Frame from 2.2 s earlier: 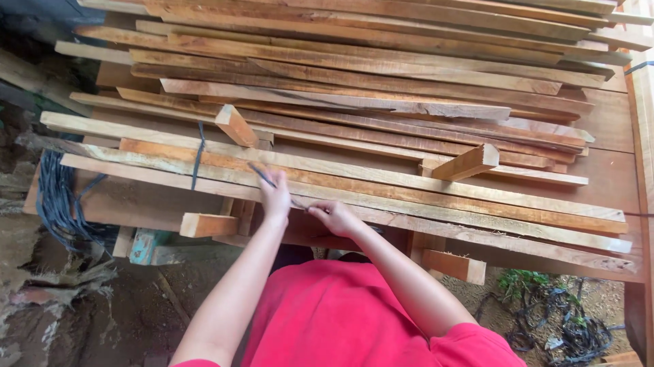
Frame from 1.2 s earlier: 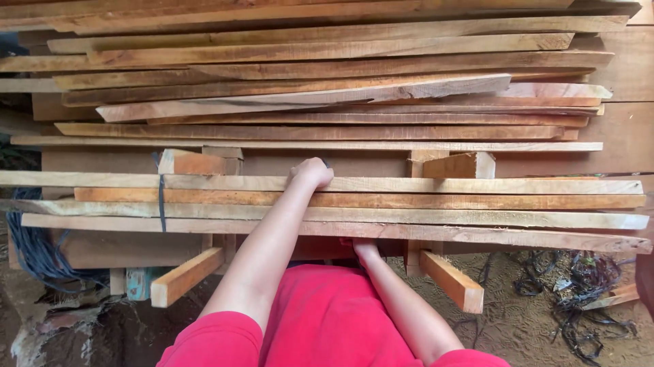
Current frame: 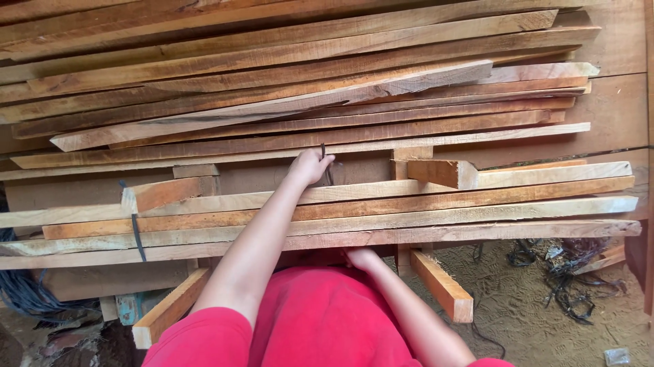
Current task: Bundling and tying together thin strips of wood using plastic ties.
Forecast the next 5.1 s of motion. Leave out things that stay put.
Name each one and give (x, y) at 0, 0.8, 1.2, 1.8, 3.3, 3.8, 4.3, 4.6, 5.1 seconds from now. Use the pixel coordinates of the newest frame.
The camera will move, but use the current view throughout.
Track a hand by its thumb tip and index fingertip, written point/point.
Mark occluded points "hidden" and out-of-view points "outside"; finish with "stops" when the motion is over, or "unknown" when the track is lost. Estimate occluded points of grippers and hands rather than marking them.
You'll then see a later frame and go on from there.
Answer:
black plastic tie strip: (329, 173) (332, 184) (342, 190) (351, 189) (346, 190) (342, 197) (339, 185) (347, 180) (343, 172)
left hand: (336, 158)/(326, 171) (338, 145)/(345, 155) (348, 171)/(350, 168) (338, 180)/(343, 184) (339, 173)/(343, 186) (340, 168)/(344, 182) (333, 163)/(339, 171) (333, 173)/(328, 184) (332, 168)/(330, 182)
right hand: (340, 257)/(345, 266) (333, 210)/(351, 190) (338, 185)/(337, 182) (344, 188)/(349, 182) (348, 140)/(344, 154) (351, 184)/(365, 177) (341, 193)/(336, 195) (347, 184)/(336, 189) (342, 168)/(337, 171)

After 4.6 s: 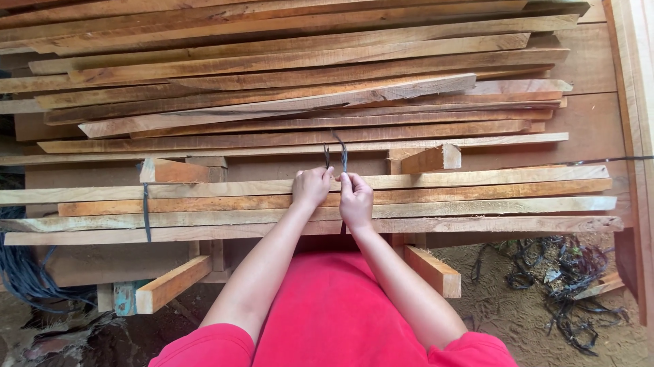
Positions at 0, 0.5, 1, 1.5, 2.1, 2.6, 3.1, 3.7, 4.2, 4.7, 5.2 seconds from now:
black plastic tie strip: (344, 175) (341, 169) (330, 165) (334, 166) (340, 179) (339, 179) (340, 180) (337, 174) (348, 179) (352, 193) (350, 187)
left hand: (331, 170)/(326, 181) (330, 164)/(328, 178) (333, 161)/(334, 164) (338, 160)/(334, 168) (330, 158)/(333, 170) (335, 165)/(337, 163) (335, 166)/(335, 166) (333, 165)/(334, 167) (330, 160)/(334, 163) (338, 144)/(341, 146) (332, 171)/(331, 175)
right hand: (344, 176)/(334, 180) (340, 165)/(335, 168) (331, 174)/(331, 176) (334, 166)/(331, 178) (338, 165)/(335, 171) (339, 158)/(336, 167) (341, 157)/(340, 165) (336, 170)/(337, 161) (349, 173)/(347, 168) (354, 198)/(348, 203) (352, 193)/(345, 198)

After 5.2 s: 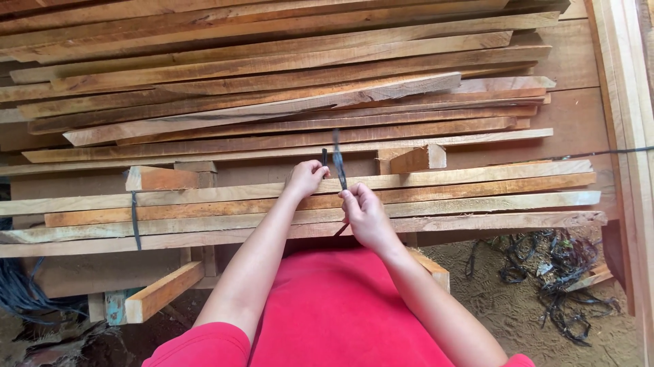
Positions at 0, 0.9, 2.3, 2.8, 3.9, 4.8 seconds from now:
black plastic tie strip: (344, 187) (342, 176) (350, 174) (334, 185) (357, 174) (352, 172)
left hand: (326, 171)/(326, 175) (326, 175)/(321, 183) (350, 153)/(351, 160) (339, 158)/(340, 166) (346, 159)/(345, 170) (336, 156)/(340, 163)
right hand: (346, 193)/(339, 198) (342, 139)/(340, 145) (352, 174)/(350, 181) (330, 177)/(331, 185) (354, 144)/(352, 148) (351, 174)/(345, 177)

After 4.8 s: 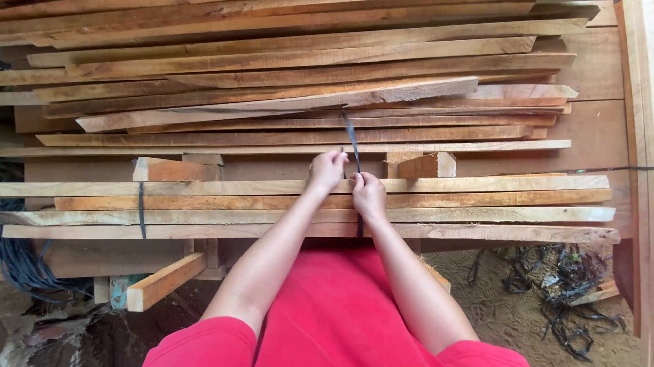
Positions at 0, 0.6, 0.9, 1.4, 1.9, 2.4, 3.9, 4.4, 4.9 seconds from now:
black plastic tie strip: (359, 174) (371, 168) (362, 170) (360, 166) (349, 170) (352, 177) (358, 189) (355, 190) (352, 181)
left hand: (343, 157)/(347, 164) (343, 149)/(347, 154) (363, 160)/(366, 163) (364, 157)/(362, 159) (351, 156)/(352, 164) (350, 161)/(348, 172) (352, 170)/(347, 174) (352, 167)/(348, 174) (349, 162)/(346, 169)
right hand: (357, 177)/(351, 179) (371, 167)/(365, 165) (369, 168)/(362, 165) (354, 168)/(351, 173) (345, 165)/(343, 176) (352, 165)/(348, 172) (351, 173)/(349, 181) (349, 182)/(346, 181) (349, 176)/(352, 173)

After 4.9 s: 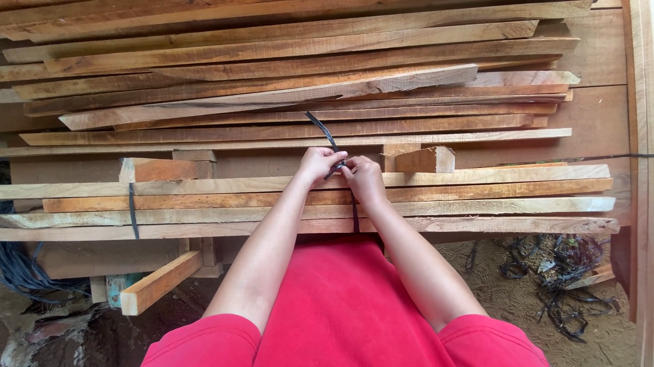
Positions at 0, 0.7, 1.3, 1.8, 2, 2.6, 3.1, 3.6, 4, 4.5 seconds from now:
left hand: (343, 156)/(340, 164) (347, 143)/(348, 150) (340, 143)/(343, 154) (346, 177)/(342, 182) (344, 166)/(345, 170) (343, 159)/(344, 163) (341, 177)/(338, 178) (343, 179)/(337, 179) (339, 172)/(334, 177) (344, 166)/(344, 171)
right hand: (343, 170)/(346, 167) (355, 151)/(346, 160) (341, 190)/(347, 194) (347, 156)/(348, 171) (344, 174)/(347, 186) (342, 191)/(346, 196) (344, 151)/(346, 167) (344, 182)/(341, 176) (339, 184)/(338, 180) (341, 187)/(341, 186)

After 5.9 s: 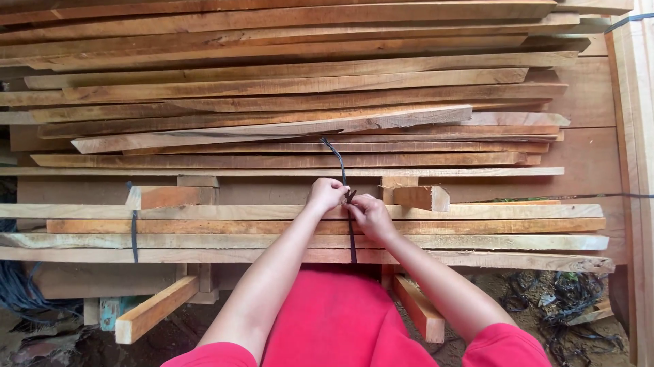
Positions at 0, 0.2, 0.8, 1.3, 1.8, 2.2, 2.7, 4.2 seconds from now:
left hand: (346, 190)/(345, 191) (345, 187)/(344, 187) (348, 189)/(346, 188) (349, 200)/(349, 198) (338, 188)/(337, 190) (336, 187)/(335, 189) (338, 178)/(340, 178) (346, 203)/(347, 201)

